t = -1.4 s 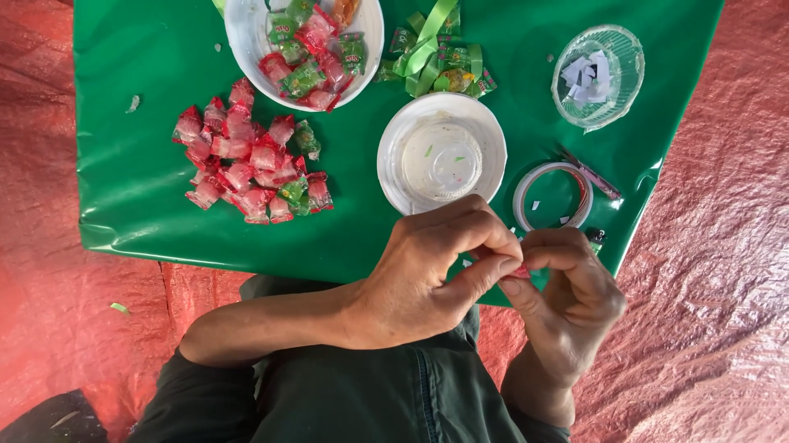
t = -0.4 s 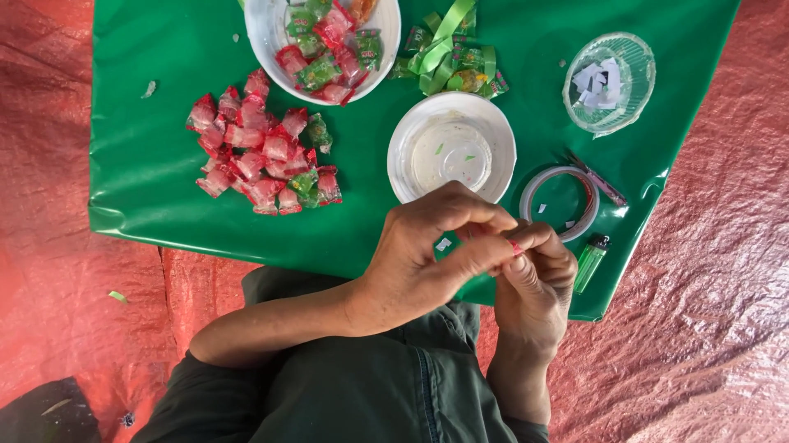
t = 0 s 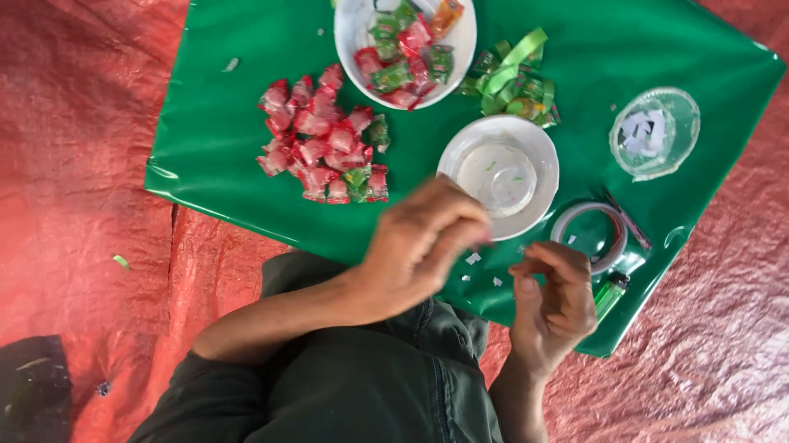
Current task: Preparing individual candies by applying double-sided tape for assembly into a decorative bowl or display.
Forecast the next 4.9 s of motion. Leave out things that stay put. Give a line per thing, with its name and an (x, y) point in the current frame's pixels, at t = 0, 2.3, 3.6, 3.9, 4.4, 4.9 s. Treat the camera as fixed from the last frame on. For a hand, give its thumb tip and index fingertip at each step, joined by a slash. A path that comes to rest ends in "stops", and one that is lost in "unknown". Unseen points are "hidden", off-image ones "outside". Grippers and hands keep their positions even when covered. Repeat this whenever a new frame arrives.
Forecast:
red wrapped candy: (415, 37) (388, 35) (385, 16) (438, 115) (552, 232) (575, 275)
left hand: (481, 229)/(481, 231) (383, 23)/(395, 13) (365, 6)/(359, 5) (426, 106)/(423, 108) (532, 226)/(551, 217) (555, 280)/(570, 260)
right hand: (522, 272)/(539, 250) (681, 402)/(620, 409) (398, 61)/outside (474, 120)/(476, 86) (565, 235)/(578, 214) (578, 283)/(594, 260)

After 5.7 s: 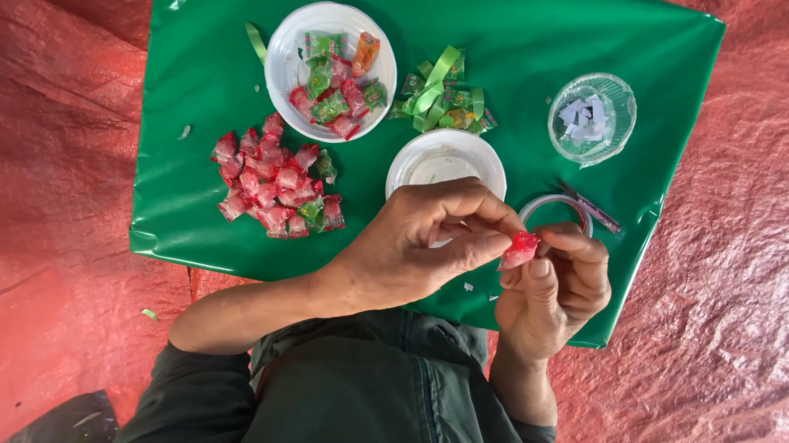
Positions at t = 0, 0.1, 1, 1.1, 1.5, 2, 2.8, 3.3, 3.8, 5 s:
red wrapped candy: (519, 250) (520, 251) (558, 270) (525, 269) (577, 315) (557, 287) (520, 237) stops
roll of white double-sided tape: (555, 224) (555, 224) (555, 224) (555, 224) (552, 233) (555, 229) (542, 250) (532, 239) (541, 240) (540, 260)
left hand: (502, 249)/(513, 238) (501, 246)/(515, 240) (496, 217)/(502, 223) (525, 217)/(533, 225) (520, 220)/(527, 227) (549, 215)/(564, 230) (513, 194)/(543, 195) (528, 275)/(559, 210) (523, 281)/(545, 232) (519, 301)/(538, 274)
right hand: (538, 263)/(553, 243) (541, 262)/(555, 242) (578, 281)/(571, 281) (549, 278)/(542, 280) (603, 328)/(595, 327) (543, 259)/(538, 257) (532, 305)/(544, 287) (546, 255)/(540, 217) (530, 259)/(540, 227) (525, 246)/(537, 214)

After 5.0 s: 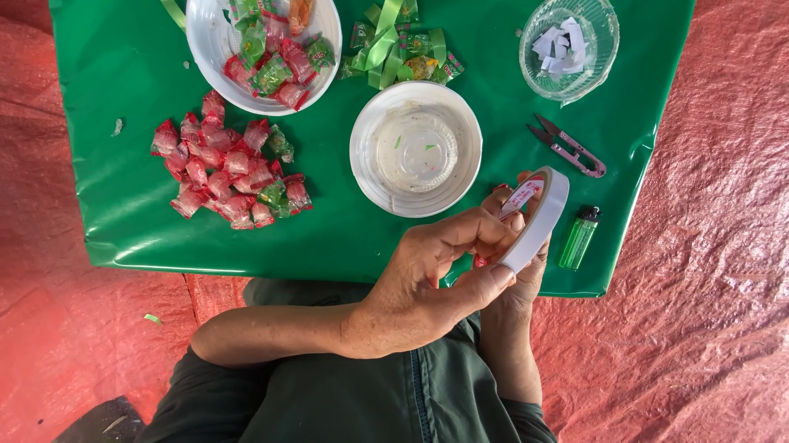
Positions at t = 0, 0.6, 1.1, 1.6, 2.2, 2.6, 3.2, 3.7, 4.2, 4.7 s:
roll of white double-sided tape: (530, 221) (510, 206) (515, 227) (525, 243) (484, 234) (487, 235) (487, 227) (471, 229) (480, 235) (483, 237)
pink thread snips: (570, 146) (570, 146) (570, 146) (570, 146) (570, 146) (570, 146) (570, 146) (570, 146) (590, 159) (569, 224)
left hand: (503, 279)/(523, 245) (489, 265)/(492, 205) (486, 263)/(493, 213) (469, 250)/(463, 210) (480, 273)/(470, 176) (479, 273)/(473, 188) (484, 272)/(482, 204) (470, 265)/(476, 195) (472, 268)/(486, 201) (478, 268)/(492, 208)
right hand: (515, 204)/(528, 163) (507, 218)/(528, 173) (509, 235)/(535, 186) (522, 230)/(563, 237) (468, 237)/(499, 241) (460, 233)/(510, 248) (446, 225)/(487, 232) (553, 191)/(589, 173) (591, 172)/(604, 162) (563, 230)/(585, 208)

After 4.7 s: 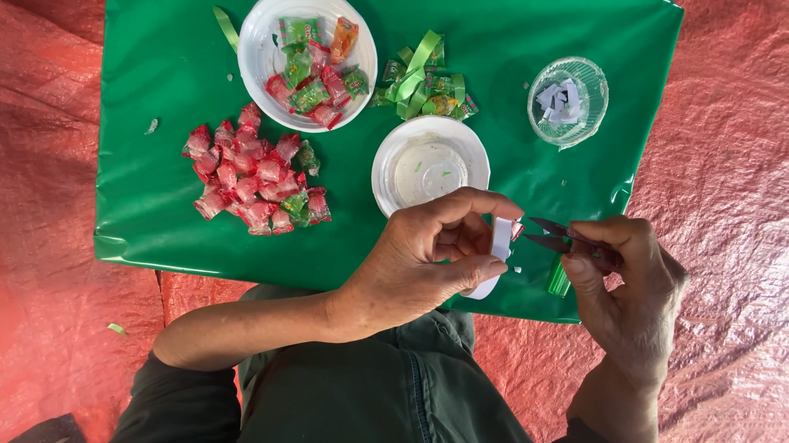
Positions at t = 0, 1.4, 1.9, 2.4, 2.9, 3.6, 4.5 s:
red wrapped candy: (517, 229) (517, 229) (517, 229) (517, 229) (517, 223) (516, 254) (515, 294)
roll of white double-sided tape: (491, 255) (505, 261) (522, 283) (575, 186) stops
pink thread snips: (573, 242) (592, 258) (580, 229) (621, 186) (612, 186) stops
small white piece of tape: hidden hidden (553, 242) hidden hidden hidden (528, 264)
left hand: (498, 272)/(515, 220) (513, 294)/(540, 246) (526, 298)/(558, 228) (496, 251)/(511, 196) (468, 246)/(498, 215) (504, 276)/(525, 222) (499, 312)/(533, 257)
right hand: (563, 252)/(582, 234) (550, 262)/(572, 261) (535, 256)/(544, 209) (597, 189)/(609, 206) (512, 229)/(527, 205) (513, 259)/(529, 252) (532, 260)/(551, 257)

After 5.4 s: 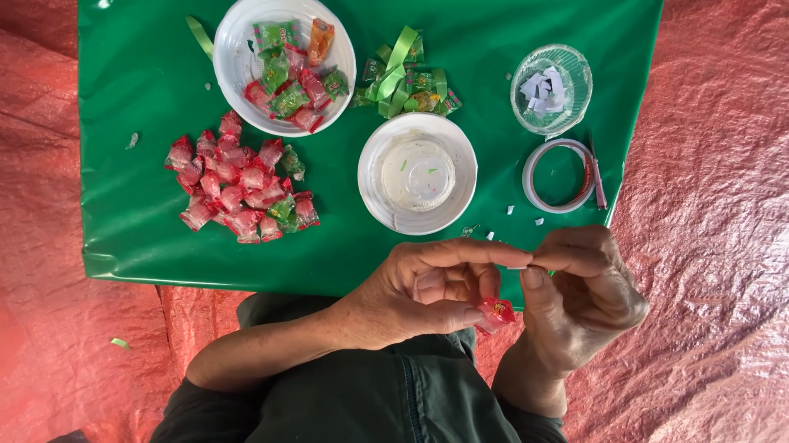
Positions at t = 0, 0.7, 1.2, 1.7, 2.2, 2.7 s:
red wrapped candy: (494, 314) (490, 309) (493, 313) (490, 298) (465, 246) (460, 245)
small white piece of tape: (518, 267) (514, 255) (515, 262) (517, 258) (493, 267) hidden
left hand: (481, 328)/(518, 262) (481, 318)/(517, 246) (478, 322)/(516, 256) (477, 307)/(509, 237) (465, 265)/(479, 232) (463, 263)/(474, 235)
right hand: (526, 271)/(540, 262) (528, 283)/(531, 272) (524, 267)/(534, 259) (527, 267)/(534, 260) (501, 279)/(509, 277) (487, 259)/(494, 263)

